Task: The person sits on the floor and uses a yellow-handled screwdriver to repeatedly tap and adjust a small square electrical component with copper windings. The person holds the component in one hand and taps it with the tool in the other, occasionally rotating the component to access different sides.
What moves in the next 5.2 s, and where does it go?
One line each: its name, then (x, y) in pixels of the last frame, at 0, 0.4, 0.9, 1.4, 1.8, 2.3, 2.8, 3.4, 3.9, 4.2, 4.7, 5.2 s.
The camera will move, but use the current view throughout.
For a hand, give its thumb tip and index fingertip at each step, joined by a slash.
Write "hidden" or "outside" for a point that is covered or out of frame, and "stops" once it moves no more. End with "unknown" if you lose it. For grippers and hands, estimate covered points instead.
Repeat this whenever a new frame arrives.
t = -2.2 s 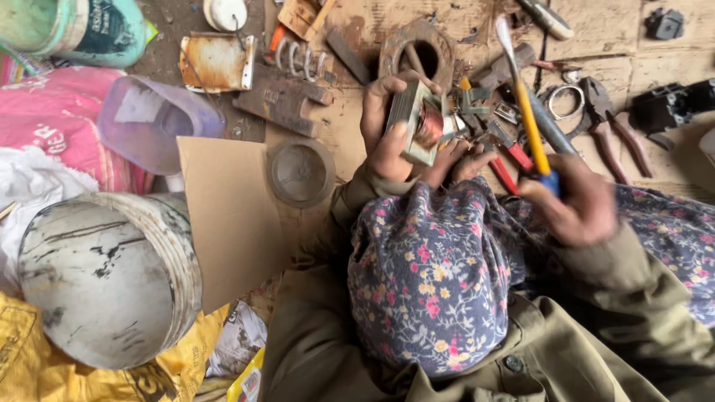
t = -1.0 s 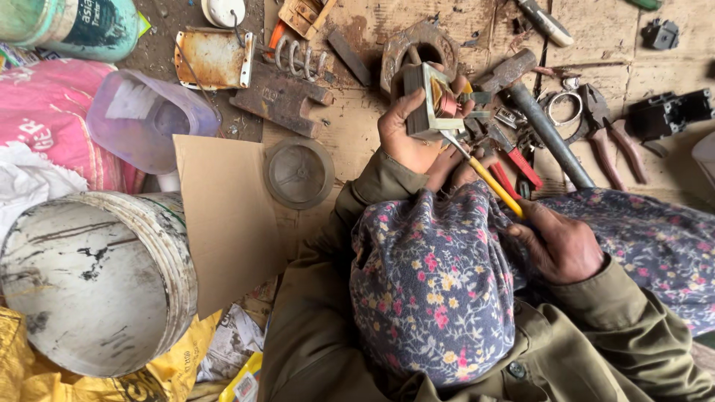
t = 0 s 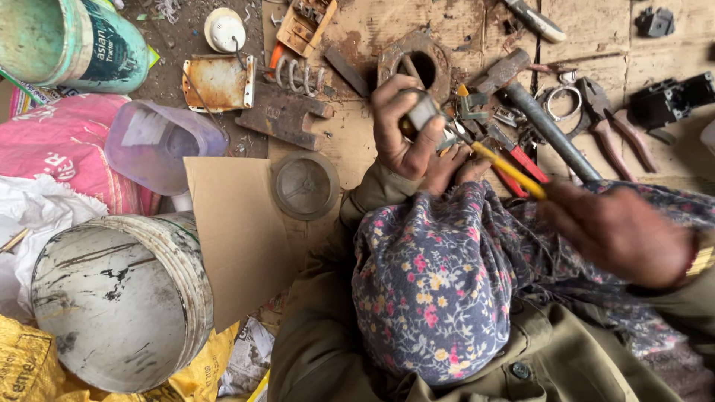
small square transformer with copper windings: (426, 121) (431, 140) (429, 145) (433, 155) (438, 160) (435, 133) (437, 130) (435, 134) (437, 133) (430, 140) (432, 114) (443, 126)
yellow screwdriver with blue grip: (506, 169) (541, 173) (526, 159) (552, 162) (554, 164) (469, 110) (467, 96) (444, 85) (456, 89) (428, 103) (441, 95) (456, 85)
left hand: (435, 122)/(411, 96) (438, 145)/(433, 111) (409, 131)/(432, 107) (405, 125)/(443, 123) (415, 134)/(460, 124) (430, 117)/(443, 102) (457, 164)/(439, 107) (454, 146)/(441, 112) (444, 130)/(437, 110) (441, 152)/(442, 105) (392, 104)/(452, 107) (409, 116)/(458, 111)
right hand: (541, 218)/(535, 200) (584, 177)/(571, 188) (567, 193)/(566, 169) (595, 183)/(594, 158) (597, 174)/(596, 152) (476, 182)/(499, 107) (447, 171)/(462, 102) (447, 175)/(457, 94) (454, 164)/(461, 98) (442, 172)/(456, 94) (443, 140)/(459, 109) (466, 174)/(470, 88)

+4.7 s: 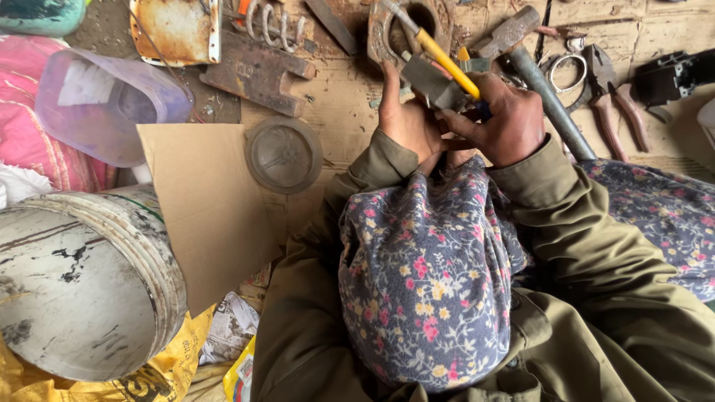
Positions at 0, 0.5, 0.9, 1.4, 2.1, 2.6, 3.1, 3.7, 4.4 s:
small square transformer with copper windings: (433, 84) (446, 99) (437, 116) (427, 144) (430, 138) (430, 139) (427, 140) (426, 118) (423, 104)
yellow screwdriver with blue grip: (447, 63) (466, 51) (510, 78) (537, 165) (551, 154) (543, 151) (539, 157) (522, 125) (510, 145)
left hand: (389, 70)/(456, 75) (408, 86)/(463, 82) (404, 104)/(457, 85) (406, 117)/(459, 143) (414, 105)/(457, 140) (408, 103)/(451, 144) (413, 104)/(452, 144) (410, 77)/(455, 104) (394, 96)/(419, 76)
right hand: (445, 115)/(466, 80) (469, 156)/(482, 56) (521, 147)/(529, 111) (582, 173)/(580, 150) (612, 144)/(617, 141) (605, 147)/(605, 131) (608, 159)/(598, 140) (564, 140)/(563, 132) (543, 186)/(541, 170)

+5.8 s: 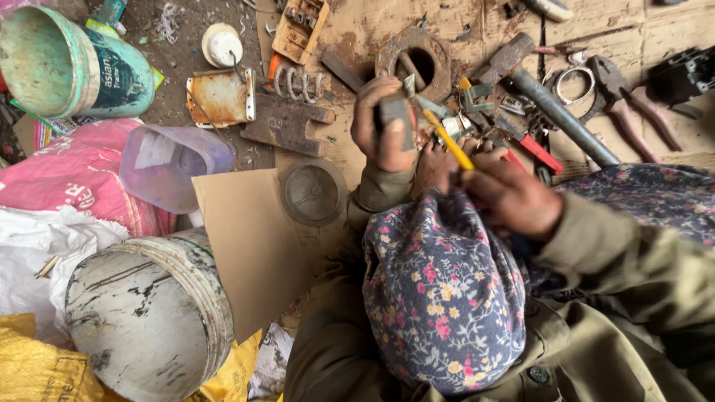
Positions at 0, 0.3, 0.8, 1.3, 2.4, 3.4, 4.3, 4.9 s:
small square transformer with copper windings: (397, 118) (409, 124) (397, 117) (399, 108) (396, 98) (382, 101) (410, 117) (383, 123)
yellow screwdriver with blue grip: (447, 138) (463, 130) (518, 141) (494, 168) (431, 80) (418, 74) (430, 74) (470, 137)
left hand: (392, 121)/(391, 86) (404, 126)/(407, 95) (359, 104)/(393, 96) (360, 96)/(392, 83) (364, 97)/(374, 77) (379, 105)/(365, 84) (370, 102)/(403, 85) (330, 103)/(386, 91)
right hand: (472, 175)/(460, 181) (504, 163)/(498, 163) (554, 174)/(539, 152) (526, 207)/(527, 175) (422, 165)/(438, 104) (423, 147)/(437, 114) (425, 159)/(443, 97) (505, 179)/(501, 144)

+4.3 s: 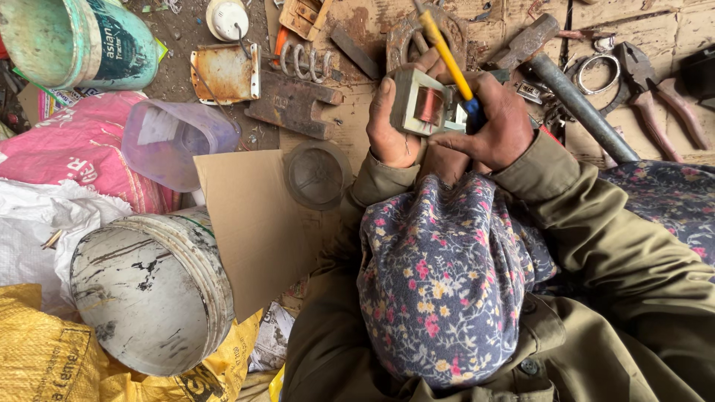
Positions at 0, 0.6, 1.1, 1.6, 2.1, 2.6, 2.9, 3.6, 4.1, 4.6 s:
small square transformer with copper windings: (422, 104) (393, 109) (399, 116) (389, 124) (400, 122) (415, 135) (419, 123) (403, 114) (417, 121) (382, 91)
yellow screwdriver with blue grip: (447, 57) (484, 128) (525, 93) (503, 152) (527, 144) (519, 164) (512, 156) (488, 153) (496, 146) (476, 138)
left hand: (380, 85)/(417, 68) (337, 84)/(398, 75) (340, 88)/(399, 88) (330, 94)/(383, 91) (344, 87)/(400, 89) (366, 84)/(425, 107) (370, 80)/(426, 87) (352, 85)/(404, 79) (372, 76)/(431, 90) (352, 98)/(377, 63)
right hand: (435, 149)/(459, 83) (518, 176)/(518, 138) (499, 165)/(534, 116) (524, 184)/(535, 156) (570, 172)/(571, 142) (573, 182)/(564, 153) (553, 167)/(547, 157) (520, 168)/(514, 150) (533, 158)/(530, 131) (516, 174)/(518, 145)

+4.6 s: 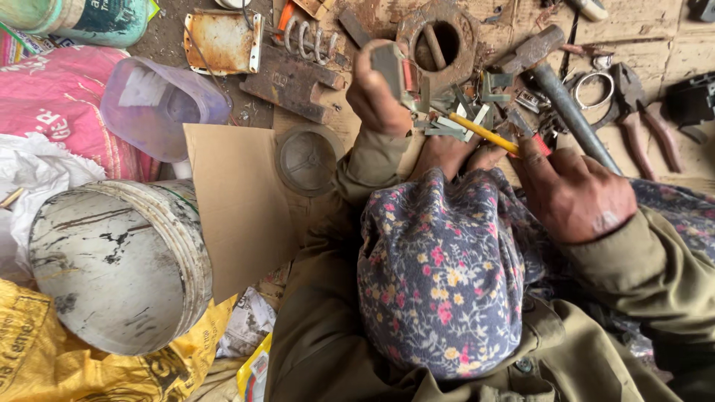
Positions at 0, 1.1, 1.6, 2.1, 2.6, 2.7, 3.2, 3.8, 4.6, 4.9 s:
small square transformer with copper windings: (394, 76) (431, 119) (433, 142) (444, 113) (427, 104) (429, 106) (440, 123) (436, 114) (411, 80) (426, 106)
yellow screwdriver with blue grip: (484, 133) (516, 137) (544, 145) (524, 141) (518, 150) (519, 145) (526, 139) (491, 133) (500, 94) (474, 57)
left hand: (364, 79)/(391, 47) (392, 84)/(448, 91) (407, 82)/(465, 126) (404, 77)/(459, 91) (379, 66)/(437, 72) (383, 68)/(440, 73) (406, 76)/(461, 98) (399, 73)/(449, 82) (353, 47)/(407, 44) (371, 59)/(431, 61)
right hand: (520, 172)/(524, 143) (569, 165)/(570, 149) (599, 163)/(599, 144) (584, 173)/(576, 142) (582, 174)/(578, 146) (577, 177)/(575, 146) (594, 152)/(578, 133) (555, 164)/(537, 132) (504, 140)/(533, 110) (460, 127)/(484, 99)

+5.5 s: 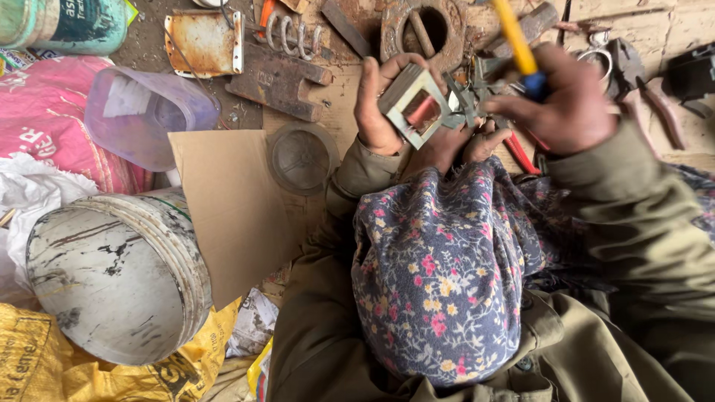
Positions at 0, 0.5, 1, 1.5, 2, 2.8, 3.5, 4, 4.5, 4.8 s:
small square transformer with copper windings: (414, 106) (395, 90) (393, 87) (391, 94) (395, 87) (395, 115) (387, 104) (402, 110) (424, 98) (419, 103)
yellow screwdriver with blue grip: (515, 38) (463, 85) (485, 158) (472, 164) (457, 138) (454, 150) (503, 141) (503, 143) (475, 122) (448, 111)
left hand: (365, 62)/(424, 66) (338, 62)/(390, 51) (334, 67)/(384, 51) (342, 98)/(373, 67) (333, 80)/(372, 59) (354, 72)/(395, 71) (336, 66)/(384, 60) (358, 62)/(412, 65) (367, 75)/(411, 60) (395, 78)/(407, 61)
right hand: (490, 101)/(503, 70) (491, 134)/(499, 111) (520, 192)/(518, 172) (504, 203)/(487, 197) (482, 187)/(473, 173) (480, 176)/(479, 178) (533, 165)/(536, 156) (535, 168)/(535, 166) (493, 150)/(483, 165) (475, 133)/(451, 147)

